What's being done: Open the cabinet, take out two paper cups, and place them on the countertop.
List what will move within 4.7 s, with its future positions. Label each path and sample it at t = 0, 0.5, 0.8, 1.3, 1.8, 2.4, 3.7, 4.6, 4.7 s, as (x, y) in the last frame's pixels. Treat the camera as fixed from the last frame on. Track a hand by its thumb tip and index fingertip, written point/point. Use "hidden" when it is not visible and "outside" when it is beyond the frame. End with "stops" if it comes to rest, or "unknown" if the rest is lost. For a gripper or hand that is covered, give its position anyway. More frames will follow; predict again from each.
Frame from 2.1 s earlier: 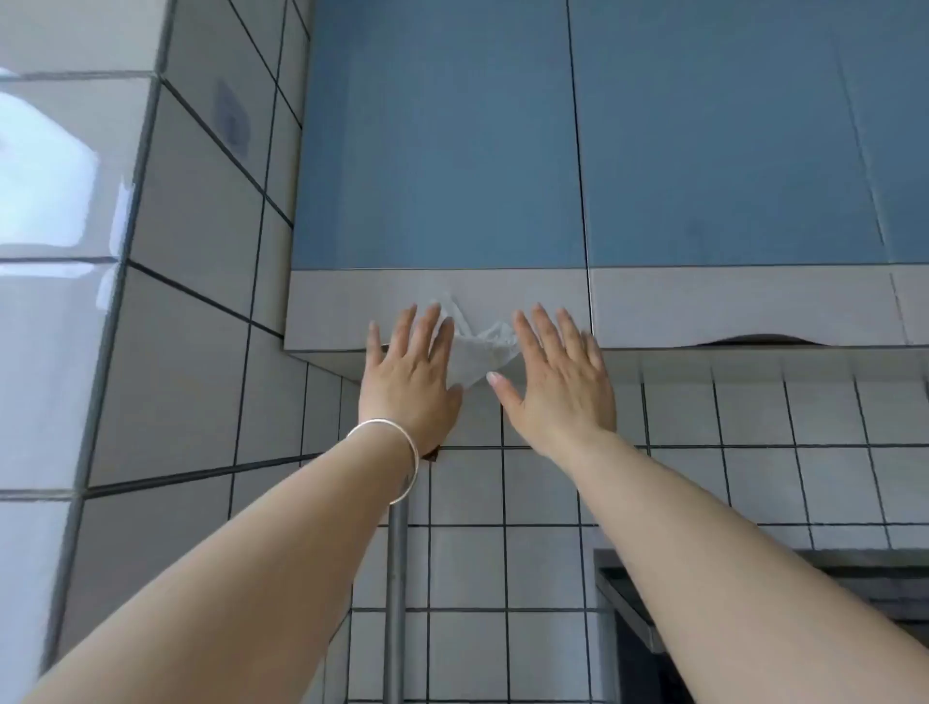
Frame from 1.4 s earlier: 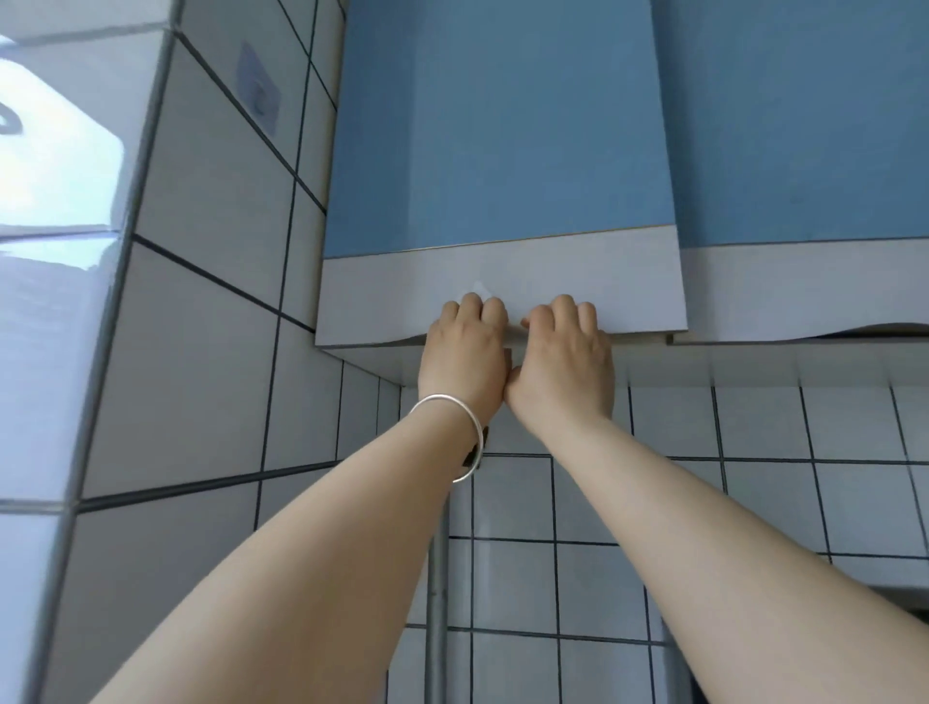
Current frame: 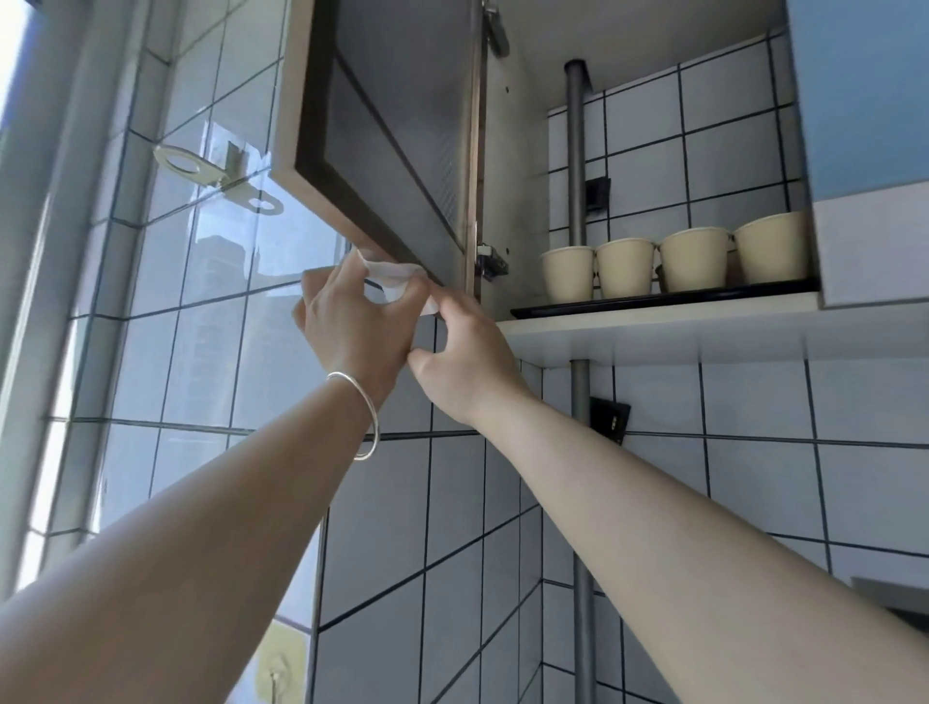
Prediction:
blue cabinet door: (389, 123) (337, 132) (374, 190) (374, 190) (374, 190) (374, 190) (374, 190) hidden hidden
brown paper cup: (568, 274) (568, 274) (568, 274) (568, 274) (565, 269) (546, 235) hidden hidden hidden
brown paper cup: (624, 269) (624, 269) (624, 269) (624, 269) (614, 264) (615, 235) outside hidden hidden
left hand: (413, 270)/(398, 281) (362, 273)/(340, 284) (503, 298)/(441, 277) (584, 269)/(537, 239) (590, 268)/(566, 268) (583, 222)/(530, 211) unknown
right hand: (411, 342)/(414, 273) (508, 344)/(510, 290) (603, 331)/(616, 285) (620, 264)/(640, 239) (606, 270)/(638, 255) (587, 228)/(636, 200) outside unknown

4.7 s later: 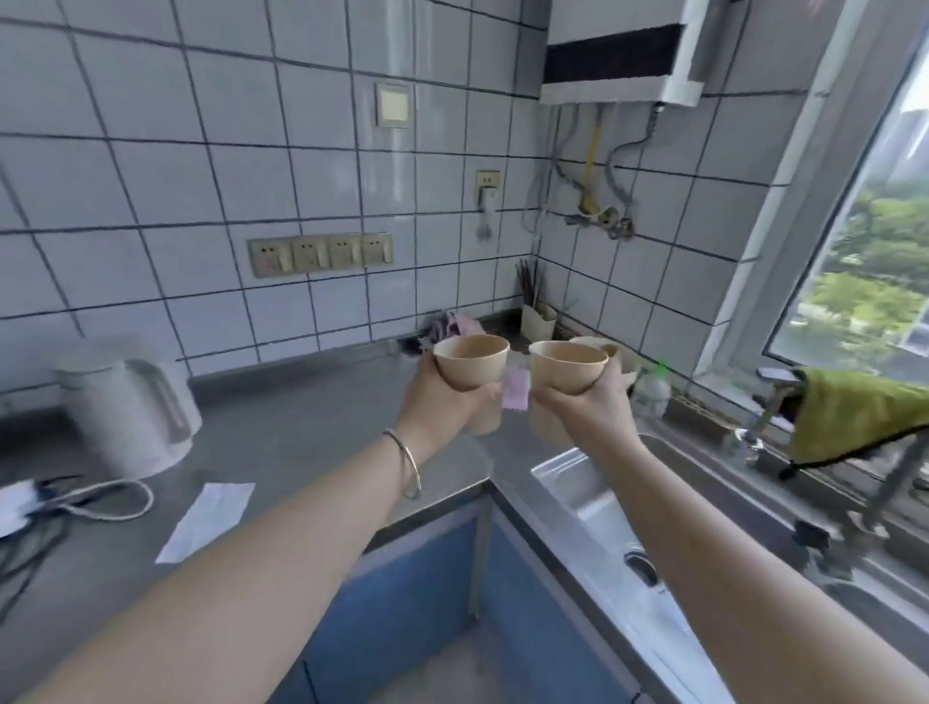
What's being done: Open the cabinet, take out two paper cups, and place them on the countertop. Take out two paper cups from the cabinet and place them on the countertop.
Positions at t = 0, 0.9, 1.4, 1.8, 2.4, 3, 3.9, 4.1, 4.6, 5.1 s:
brown paper cup: (472, 380) (252, 365) (241, 372) (238, 374) (237, 382) (231, 368) hidden hidden hidden hidden
brown paper cup: (563, 386) (293, 342) (274, 347) (267, 345) (273, 354) (270, 359) hidden hidden hidden hidden
left hand: (502, 383)/(475, 356) (269, 364)/(244, 358) (261, 380)/(231, 370) (257, 385)/(229, 371) (260, 397)/(222, 390) (285, 393)/(285, 384) outside unknown
right hand: (536, 385)/(575, 361) (285, 358)/(309, 351) (270, 378)/(287, 364) (267, 377)/(281, 361) (276, 388)/(293, 377) (332, 392)/(343, 386) outside unknown

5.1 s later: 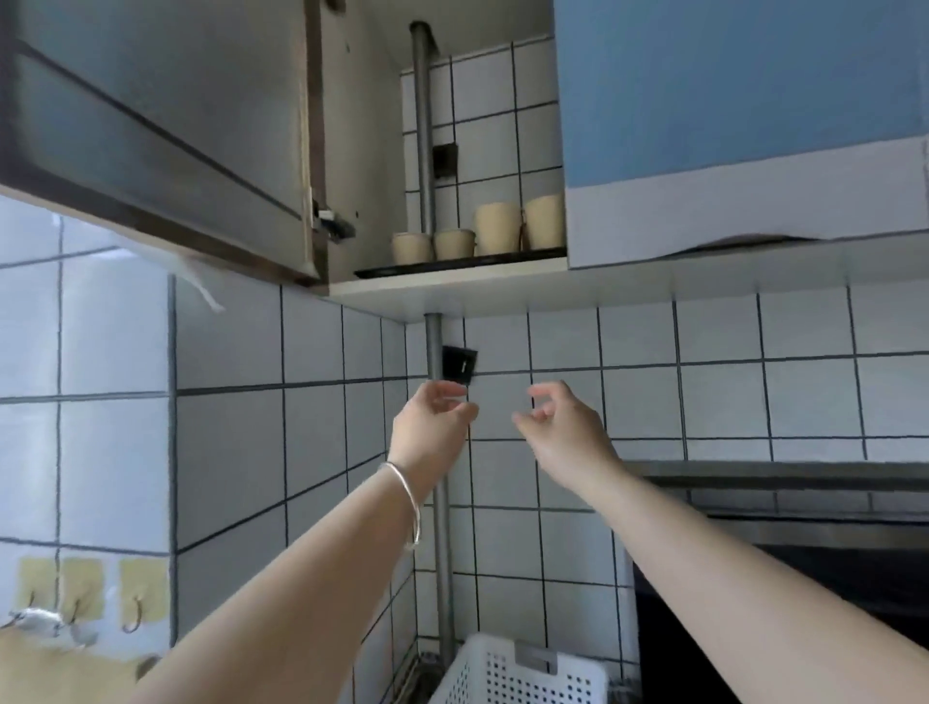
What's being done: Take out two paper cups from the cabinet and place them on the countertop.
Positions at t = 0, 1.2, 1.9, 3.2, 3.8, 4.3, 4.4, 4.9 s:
brown paper cup: (496, 229) (496, 222) (501, 222) (420, 239) (276, 338) outside hidden hidden
brown paper cup: (546, 222) (530, 214) (540, 205) (473, 238) (372, 345) outside hidden hidden
left hand: (469, 403)/(466, 388) (519, 218)/(472, 196) (517, 223)/(488, 209) (448, 218)/(410, 195) (317, 306)/(307, 295) outside unknown
right hand: (517, 406)/(527, 385) (515, 232)/(544, 208) (541, 203)/(546, 193) (458, 213)/(486, 231) (348, 289)/(401, 286) outside unknown

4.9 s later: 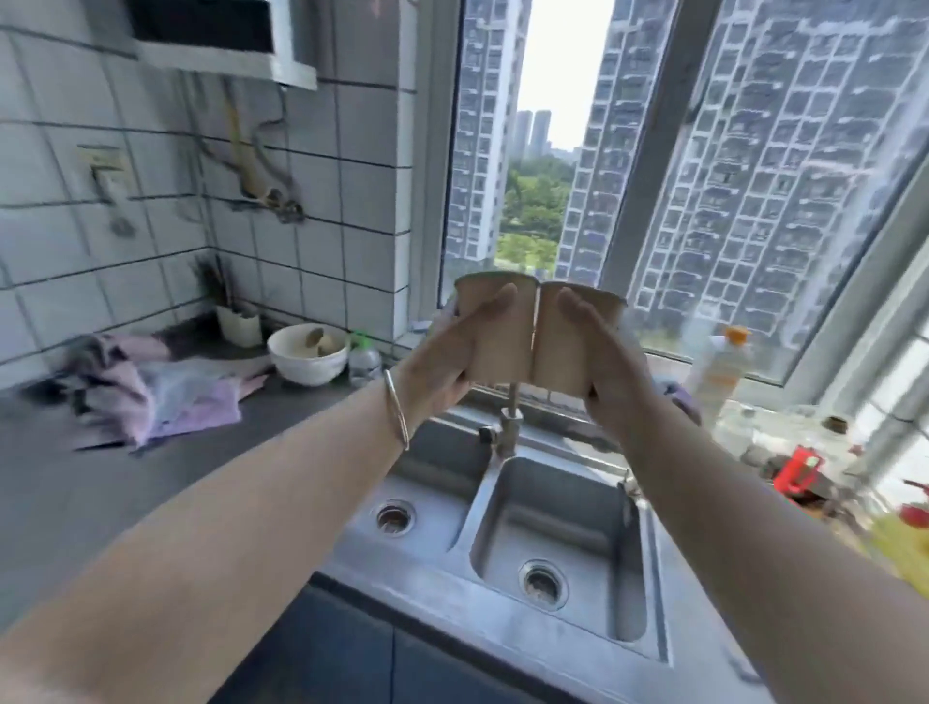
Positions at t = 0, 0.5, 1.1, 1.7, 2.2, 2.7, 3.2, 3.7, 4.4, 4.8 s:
brown paper cup: (496, 328) (37, 407) outside outside outside outside outside hidden hidden hidden
brown paper cup: (573, 340) (113, 404) outside outside outside outside outside hidden hidden hidden
left hand: (530, 293)/(524, 293) (47, 363)/(75, 374) outside outside outside outside outside (270, 458)/(273, 452) outside unknown
right hand: (551, 288)/(548, 289) (82, 373)/(95, 373) outside outside outside outside (2, 445)/(48, 432) (289, 470)/(319, 469) outside unknown

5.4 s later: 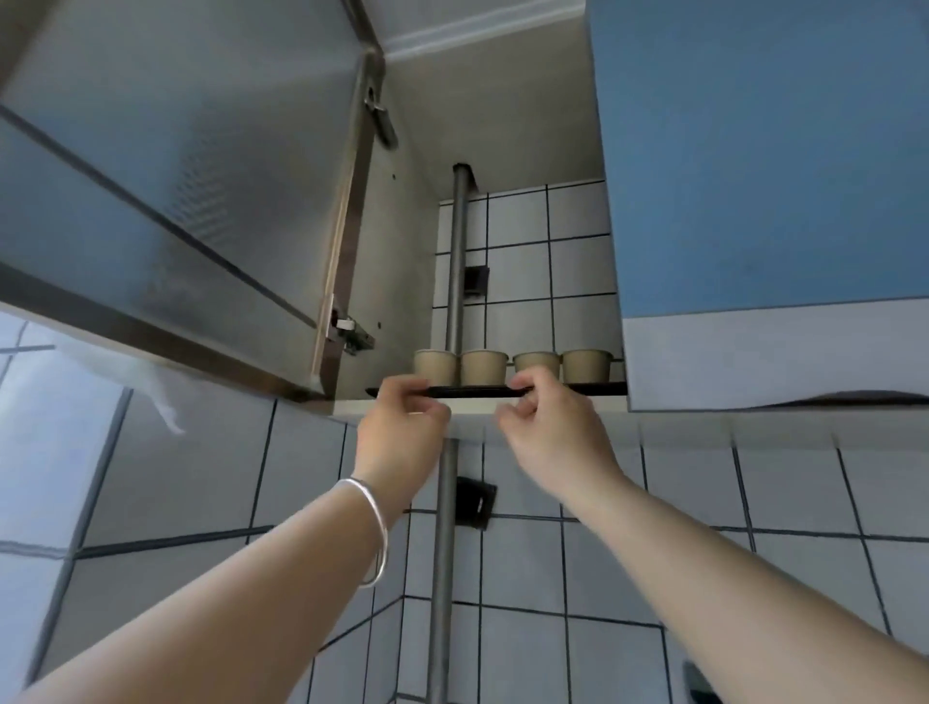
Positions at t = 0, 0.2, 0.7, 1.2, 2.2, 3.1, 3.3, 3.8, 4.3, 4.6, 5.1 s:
brown paper cup: (436, 367) (436, 367) (436, 367) (437, 364) (416, 343) hidden hidden hidden hidden hidden hidden
brown paper cup: (483, 369) (483, 369) (483, 369) (475, 364) (480, 349) outside hidden hidden hidden hidden hidden
left hand: (437, 402)/(430, 378) (432, 350)/(421, 327) (438, 351)/(419, 342) (452, 347)/(426, 344) (454, 300)/(404, 303) outside unknown
right hand: (499, 398)/(505, 379) (493, 353)/(501, 337) (477, 362)/(492, 339) (477, 345)/(489, 353) (457, 306)/(499, 307) outside unknown

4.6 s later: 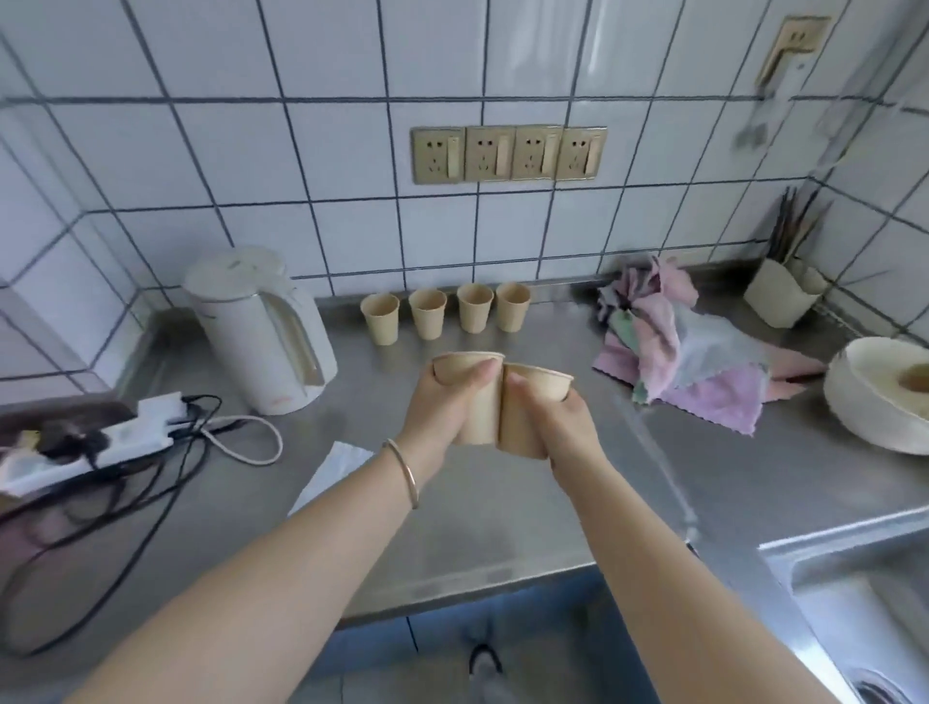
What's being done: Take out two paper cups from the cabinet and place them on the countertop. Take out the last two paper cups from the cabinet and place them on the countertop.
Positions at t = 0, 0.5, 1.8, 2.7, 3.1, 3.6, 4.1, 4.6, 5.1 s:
brown paper cup: (469, 398) (402, 355) (376, 362) (376, 362) hidden hidden hidden hidden hidden
brown paper cup: (531, 411) (446, 345) (423, 336) (423, 336) hidden hidden hidden hidden hidden
left hand: (502, 361)/(487, 367) (420, 311)/(413, 326) (401, 378)/(353, 361) (697, 539)/(698, 517) unknown
right hand: (511, 374)/(521, 383) (423, 330)/(433, 326) (433, 370)/(459, 336) (743, 577)/(770, 579) unknown

